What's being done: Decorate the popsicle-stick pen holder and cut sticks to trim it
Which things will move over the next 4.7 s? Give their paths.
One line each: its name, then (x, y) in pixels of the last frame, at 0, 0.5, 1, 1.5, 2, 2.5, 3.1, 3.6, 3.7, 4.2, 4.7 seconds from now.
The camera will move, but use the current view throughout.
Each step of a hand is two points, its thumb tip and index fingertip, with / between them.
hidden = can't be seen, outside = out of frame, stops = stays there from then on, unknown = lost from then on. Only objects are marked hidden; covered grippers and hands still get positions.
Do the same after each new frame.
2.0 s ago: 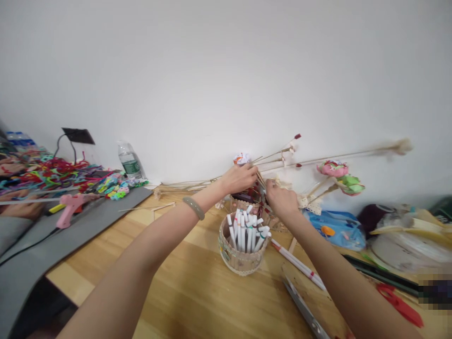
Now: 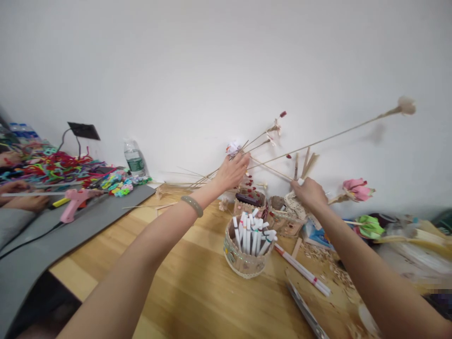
round popsicle-stick pen holder: (248, 254) (248, 254) (248, 254) (248, 254) (248, 254) (246, 256) (233, 250) (229, 251) (220, 249) (215, 237) (213, 217)
bundle of wooden sticks: (301, 177) (306, 168) (308, 165) (371, 163) (255, 222) (250, 225) (250, 225) (250, 224) (245, 222) (238, 208) (228, 191)
bunch of long-stemmed dried flowers: (246, 162) (248, 167) (246, 181) stops
white patterned paper flower on a stick: (234, 149) (227, 155) (226, 165) stops
bunch of white markers: (252, 234) (252, 234) (252, 234) (252, 234) (252, 234) (252, 234) (252, 234) (241, 232) (232, 234) (224, 222) (220, 203)
left hand: (243, 172)/(247, 162) (243, 175)/(249, 168) (242, 186)/(248, 184) (241, 191)/(245, 192) (224, 195)/(232, 191) (242, 266)/(235, 211) (201, 231)/(212, 209) (218, 225)/(229, 215) (216, 220)/(225, 212) (216, 197)/(216, 195) (211, 184)/(209, 182)
right hand: (292, 184)/(298, 184) (301, 170)/(304, 172) (301, 165)/(293, 172) (362, 147)/(363, 150) (249, 209)/(254, 207) (259, 241)/(262, 213) (259, 242)/(256, 234) (269, 243)/(268, 239) (278, 234)/(276, 229) (290, 211)/(289, 206) (293, 214)/(289, 210)

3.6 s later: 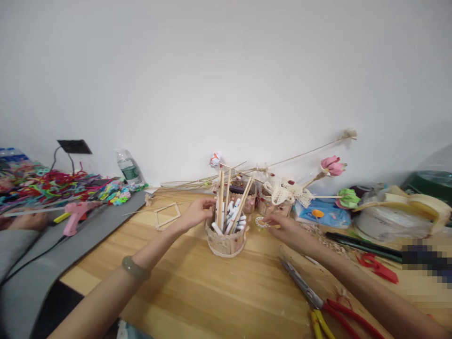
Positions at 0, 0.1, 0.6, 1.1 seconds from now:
round popsicle-stick pen holder: (227, 238) (218, 238) (214, 228) (211, 211)
bundle of wooden sticks: (230, 202) (226, 201) (226, 195) (218, 183)
bunch of white markers: (232, 217) (224, 220) (219, 212) (215, 196)
left hand: (213, 216)/(223, 205) (211, 211)/(219, 203) (210, 192)/(210, 190) (205, 181)/(203, 179)
right hand: (262, 226)/(262, 222) (270, 217)/(268, 212) (279, 194)/(278, 191) (283, 197)/(278, 194)

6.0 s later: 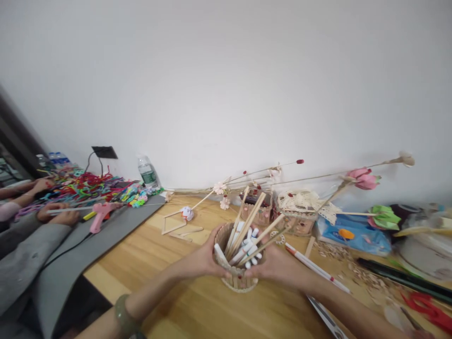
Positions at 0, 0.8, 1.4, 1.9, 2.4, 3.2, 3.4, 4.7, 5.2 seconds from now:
round popsicle-stick pen holder: (239, 266) (257, 259) stops
bundle of wooden sticks: (249, 229) (263, 216) (269, 218) (262, 221) stops
bunch of long-stemmed dried flowers: (256, 182) (256, 182) (256, 182) (256, 182) (259, 174) (265, 159) (264, 155) (262, 141) (255, 147)
small yellow-green ribbon: hidden hidden hidden hidden hidden (254, 163) (255, 162) (258, 151) (256, 157)
bunch of white markers: (245, 247) (263, 236) (268, 233) (265, 241) stops
right hand: (244, 274)/(236, 232) (261, 233)/(257, 214) (259, 229)/(266, 203) (285, 224)/(280, 203) (295, 223)/(286, 220) (257, 169)/(265, 169) (257, 163)/(262, 167) (259, 159)/(257, 161) (269, 167)/(267, 172)

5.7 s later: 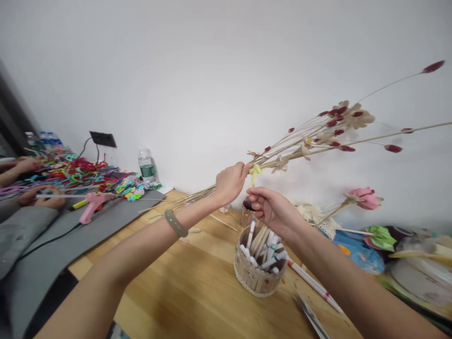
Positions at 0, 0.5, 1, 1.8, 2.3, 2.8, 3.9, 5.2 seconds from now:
bunch of long-stemmed dried flowers: (272, 158) (281, 161) (285, 172) (291, 173) (295, 176) (293, 176) (289, 192) (289, 192)
small yellow-green ribbon: (255, 172) (263, 175) (260, 184) (252, 181) hidden hidden (241, 193) (244, 322)
left hand: (250, 164)/(245, 177) (253, 169)/(251, 182) (253, 178)/(252, 176) (250, 182)/(254, 178) (200, 186)/(200, 179) (171, 181)/(168, 177) (247, 192)/(247, 190) (250, 307)/(247, 307)
right hand: (249, 184)/(247, 191) (272, 172)/(275, 171) (263, 164)/(258, 165) (271, 159)/(265, 161) (281, 161)/(275, 163) (278, 161)/(275, 163) (258, 167)/(253, 165) (267, 308)/(260, 319)

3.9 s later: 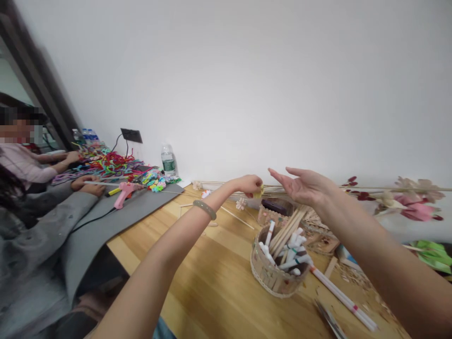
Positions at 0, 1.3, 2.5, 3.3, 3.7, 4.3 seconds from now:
small yellow-green ribbon: (260, 192) (261, 318) (263, 288) (260, 304) (272, 335) (250, 223)
left hand: (267, 192)/(266, 189) (268, 306)/(265, 305) (256, 287)/(258, 288) (265, 296)/(259, 293) outside (249, 225)/(248, 217)
right hand: (281, 166)/(276, 164) (286, 310)/(278, 319) (285, 303)/(278, 308) (283, 317)/(277, 325) outside unknown

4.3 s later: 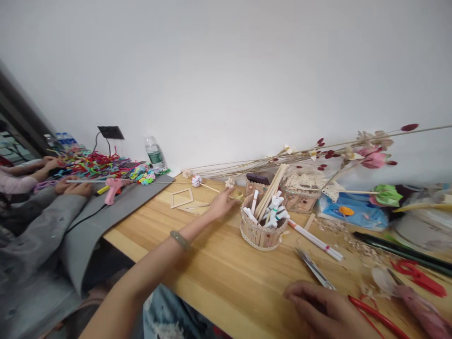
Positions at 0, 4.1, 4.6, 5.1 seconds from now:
left hand: (237, 198)/(237, 193) (285, 198)/(285, 201) (291, 195)/(286, 199) (283, 174)/(276, 186)

